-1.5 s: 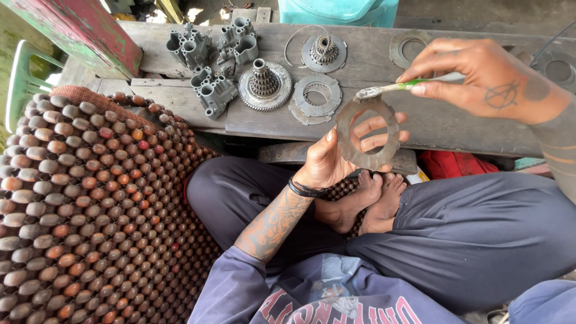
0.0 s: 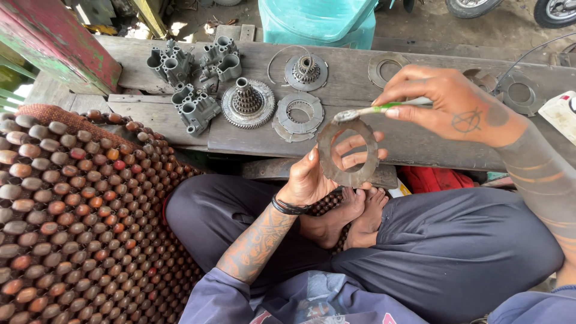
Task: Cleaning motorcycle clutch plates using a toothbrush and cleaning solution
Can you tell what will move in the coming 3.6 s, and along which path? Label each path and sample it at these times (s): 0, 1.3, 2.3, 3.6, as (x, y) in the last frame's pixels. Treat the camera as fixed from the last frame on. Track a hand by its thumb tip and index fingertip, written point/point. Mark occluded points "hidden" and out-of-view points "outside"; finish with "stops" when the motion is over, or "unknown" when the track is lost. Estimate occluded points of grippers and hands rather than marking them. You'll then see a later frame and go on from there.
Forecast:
green and white toothbrush: (383, 108) (368, 131) (368, 118) (366, 131)
left hand: (316, 151)/(356, 118) (316, 150)/(355, 115) (317, 145)/(351, 120) (315, 141)/(349, 109)
right hand: (388, 118)/(372, 111) (383, 128)/(364, 124) (377, 120)/(361, 115) (380, 127)/(364, 122)

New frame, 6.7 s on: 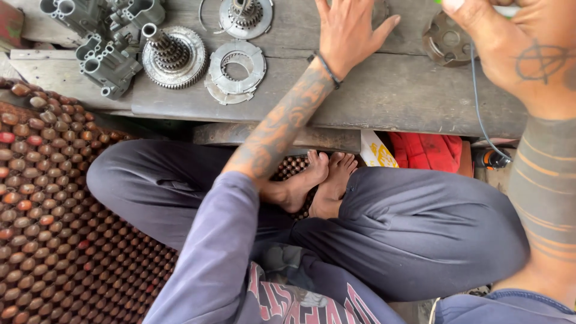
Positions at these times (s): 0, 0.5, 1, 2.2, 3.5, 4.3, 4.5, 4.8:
green and white toothbrush: hidden hidden outside (259, 43) (259, 61) (275, 51) (267, 61) (261, 73)
grey steel clutch plate ring: (238, 66) (241, 59) (230, 58) (213, 82) (239, 91) (241, 96) stops
left hand: (390, 21)/outside (275, 70)/(236, 44) (263, 62)/(235, 21) (177, 69)/(224, 54) (201, 74)/(250, 69) (203, 78)/(254, 72) (200, 77)/(250, 73) (198, 75)/(253, 70)

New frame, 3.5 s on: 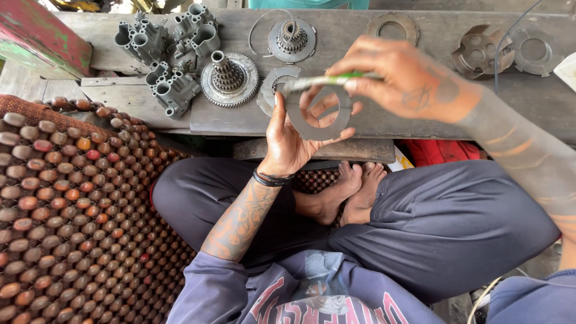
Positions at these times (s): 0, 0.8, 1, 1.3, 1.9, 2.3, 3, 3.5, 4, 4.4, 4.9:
green and white toothbrush: (335, 80) (349, 71) (341, 80) (335, 90) (347, 70) (338, 79) (339, 73) (332, 89) (336, 87) (339, 83) (342, 75)
right hand: (348, 84)/(330, 75) (355, 84)/(337, 71) (351, 85)/(333, 74) (348, 96)/(331, 87) (354, 80)/(338, 65) (347, 91)/(328, 79) (349, 89)/(331, 74) (343, 95)/(324, 85) (343, 94)/(326, 81) (345, 92)/(329, 77) (346, 86)/(331, 73)

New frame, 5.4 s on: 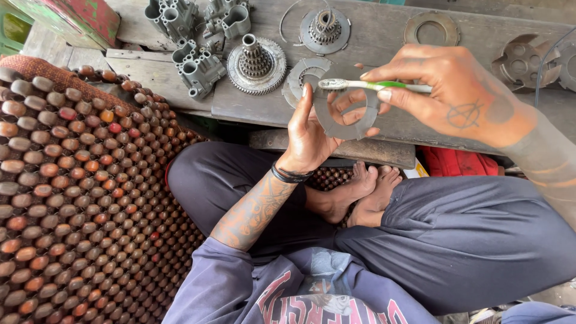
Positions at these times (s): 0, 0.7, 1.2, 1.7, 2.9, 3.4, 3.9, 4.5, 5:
green and white toothbrush: (374, 86) (370, 84) (367, 84) (377, 67) (374, 69) (374, 76) (371, 89) (375, 85) (367, 99)
left hand: (307, 85)/(350, 87) (305, 83)/(352, 82) (304, 83)/(352, 65) (301, 81)/(352, 75) (298, 79)/(347, 80) (296, 83)/(348, 70) (304, 88)/(352, 65) (303, 93)/(351, 72) (299, 95)/(347, 65)
right hand: (382, 93)/(365, 76) (379, 92)/(360, 75) (376, 91)/(356, 76) (385, 74)/(369, 60) (379, 80)/(366, 66) (381, 87)/(369, 73) (379, 98)/(365, 82) (385, 98)/(371, 81) (380, 107)/(363, 93)

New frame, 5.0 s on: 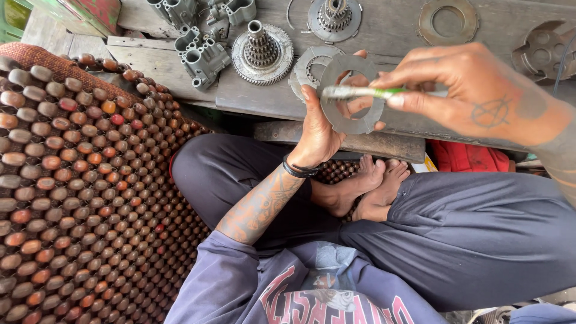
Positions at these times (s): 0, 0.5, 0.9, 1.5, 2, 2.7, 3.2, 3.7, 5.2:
green and white toothbrush: (380, 92) (381, 91) (381, 107) (391, 91) (384, 100) (381, 111) (395, 86) (381, 119) (407, 81)
grey steel clutch plate ring: (352, 95) (353, 95) (351, 91) (352, 89) (353, 91) (355, 96) (362, 103) (367, 113) (370, 122)
left hand: (307, 86)/(358, 54) (309, 81)/(358, 51) (305, 73)/(354, 49) (305, 72)/(356, 50) (306, 73)/(356, 51) (309, 77)/(361, 57) (321, 80)/(376, 64) (325, 87)/(386, 74) (329, 88)/(402, 96)
right hand: (393, 100)/(375, 85) (394, 102)/(369, 89) (393, 112)/(371, 100) (404, 102)/(382, 90) (402, 104)/(380, 93) (399, 113)/(375, 100) (408, 96)/(387, 86) (403, 116)/(376, 107) (418, 84)/(401, 74)

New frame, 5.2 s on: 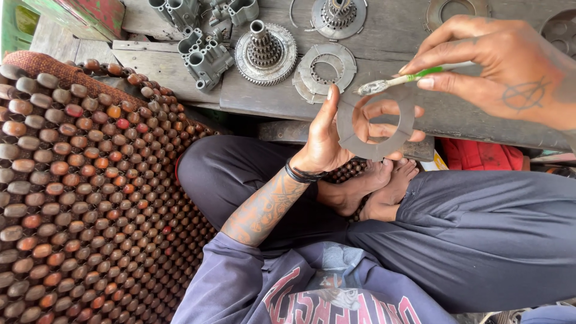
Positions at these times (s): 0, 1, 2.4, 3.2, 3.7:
green and white toothbrush: (414, 76) (432, 57) (429, 59) (429, 58) (428, 66)
grey steel clutch plate ring: (375, 120) (371, 108) (367, 109) (350, 91) (334, 81)
left hand: (333, 86)/(409, 92) (328, 81)/(392, 74) (312, 79)/(378, 81) (296, 78)/(348, 67) (282, 79)/(329, 60)
right hand: (425, 80)/(407, 70) (434, 66)/(422, 50) (432, 67)/(419, 50) (429, 67)/(417, 51) (424, 78)/(413, 61)

